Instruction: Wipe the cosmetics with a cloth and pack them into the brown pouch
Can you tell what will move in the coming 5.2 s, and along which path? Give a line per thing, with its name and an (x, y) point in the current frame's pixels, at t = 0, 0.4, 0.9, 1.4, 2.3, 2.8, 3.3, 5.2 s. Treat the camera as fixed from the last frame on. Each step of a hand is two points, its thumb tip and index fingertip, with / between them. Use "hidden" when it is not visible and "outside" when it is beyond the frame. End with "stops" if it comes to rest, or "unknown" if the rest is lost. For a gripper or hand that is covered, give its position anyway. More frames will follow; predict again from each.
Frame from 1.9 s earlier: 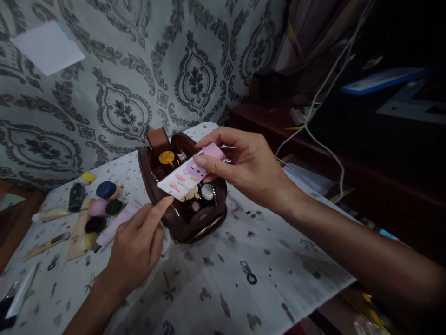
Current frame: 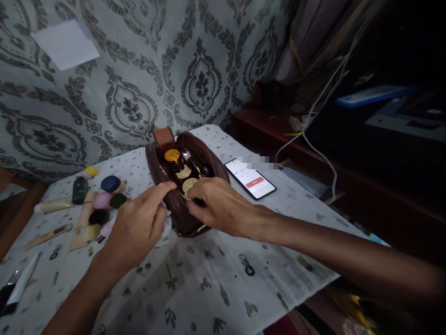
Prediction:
white wiping cloth: (166, 230) (167, 228) (165, 232) (134, 250) (97, 255) hidden hidden hidden
left hand: (160, 201)/(175, 186) (160, 203)/(176, 185) (159, 206)/(175, 185) (132, 228)/(141, 213) (101, 251)/(109, 242) (105, 243)/(113, 238) (104, 245)/(112, 240) unknown
right hand: (191, 201)/(201, 212) (187, 193)/(190, 200) (172, 185)/(187, 200) (172, 177)/(188, 195) (129, 262)/(125, 269) (132, 266)/(129, 271) (129, 268)/(130, 273) (131, 271)/(129, 242)

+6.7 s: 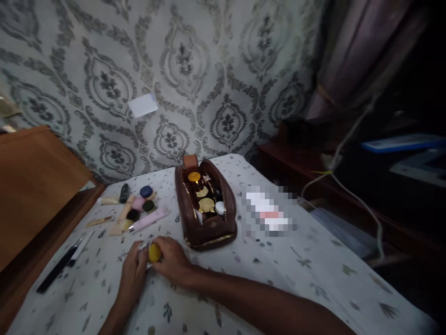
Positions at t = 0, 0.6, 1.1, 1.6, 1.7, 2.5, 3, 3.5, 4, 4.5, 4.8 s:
white wiping cloth: (143, 253) (143, 257) (142, 260) (138, 265) (141, 266) (139, 267) (138, 267) (137, 260) stops
left hand: (147, 246)/(149, 252) (137, 247)/(142, 254) (140, 258)/(146, 258) (144, 264)/(145, 259) (143, 263)/(146, 259) (140, 265)/(144, 259) (137, 255)/(138, 258) (144, 250)/(139, 251) (142, 247)/(136, 251) stops
right hand: (153, 262)/(151, 252) (151, 262)/(149, 251) (153, 262)/(151, 252) (151, 262)/(152, 253) (152, 261)/(152, 252) (155, 262)/(151, 250) (155, 261)/(151, 248) (154, 261)/(151, 248) (153, 259)/(150, 246) (154, 259)/(151, 244) (153, 256)/(152, 242)

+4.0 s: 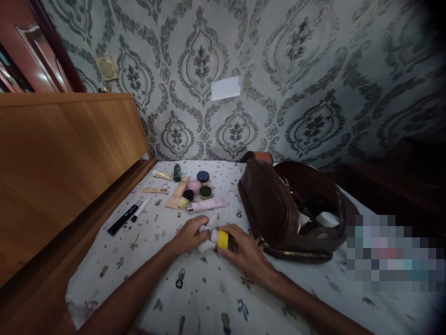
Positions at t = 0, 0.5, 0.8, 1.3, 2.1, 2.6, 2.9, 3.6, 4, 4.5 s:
small jar with yellow lid: (220, 238) (222, 239) (224, 238) (226, 236) (231, 236) (225, 246) stops
white wiping cloth: (206, 240) (206, 242) (208, 242) (212, 235) (219, 237) (220, 257) (218, 255) (214, 251) (213, 255) (216, 248)
left hand: (210, 231)/(203, 232) (210, 232)/(203, 233) (211, 232)/(207, 233) (212, 230)/(213, 228) (216, 236)/(222, 230) (219, 240)/(226, 234) (219, 241)/(219, 236) (213, 257)/(217, 240) (214, 264)/(215, 236) (220, 254)/(217, 239)
right hand: (222, 248)/(217, 233) (222, 248)/(218, 231) (222, 244)/(219, 229) (221, 246)/(221, 230) (223, 243)/(223, 235) (221, 255)/(221, 247) (221, 259)/(220, 242) (227, 254)/(224, 233) (222, 253)/(221, 233) (225, 246)/(223, 230)

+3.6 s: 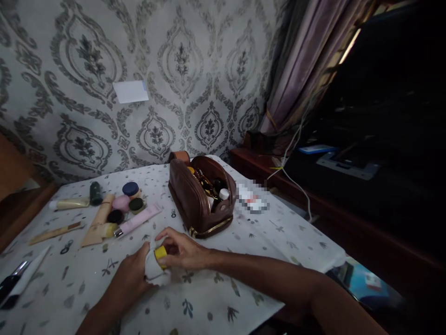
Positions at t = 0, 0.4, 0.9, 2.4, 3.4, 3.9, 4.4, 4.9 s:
small jar with yellow lid: (160, 253) (157, 253) (159, 253) (157, 254) (156, 248) (155, 244) (156, 250) (157, 255)
white wiping cloth: (153, 265) (152, 271) (153, 262) (149, 261) (145, 255) (147, 263) (144, 259) (148, 257)
left hand: (153, 273)/(155, 251) (154, 280)/(152, 249) (158, 266)/(153, 251) (153, 269)/(149, 261) (155, 262)/(153, 237) (146, 247)/(150, 246) (145, 246)/(151, 239) (166, 258)/(156, 250)
right hand: (158, 265)/(156, 243) (156, 266)/(154, 244) (157, 257)/(155, 240) (154, 265)/(152, 247) (156, 258)/(151, 241) (154, 256)/(155, 237) (150, 270)/(152, 243) (156, 272)/(152, 228)

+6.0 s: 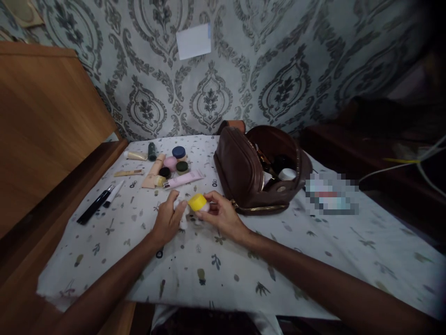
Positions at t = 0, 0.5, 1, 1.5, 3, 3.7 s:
small jar with yellow lid: (199, 204) (197, 209) (192, 218) (198, 219) (199, 217) (245, 220)
white wiping cloth: (180, 214) (192, 221) (180, 221) (191, 224) (191, 213) (214, 190)
left hand: (185, 200)/(183, 203) (196, 205)/(198, 207) (189, 195)/(182, 208) (196, 203)/(192, 211) (195, 210)/(196, 207) (225, 181)/(220, 192)
right hand: (194, 214)/(200, 203) (193, 223)/(197, 212) (190, 230)/(191, 212) (201, 222)/(191, 214) (189, 233)/(194, 208) (240, 242)/(237, 211)

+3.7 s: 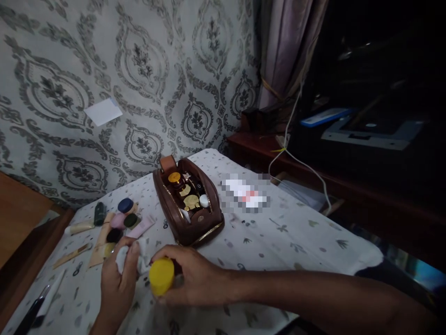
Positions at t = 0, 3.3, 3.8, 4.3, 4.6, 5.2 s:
white wiping cloth: (127, 259) (163, 261) (162, 258) (161, 255) (142, 251) (80, 265)
left hand: (136, 244)/(139, 254) (172, 250)/(170, 260) unknown

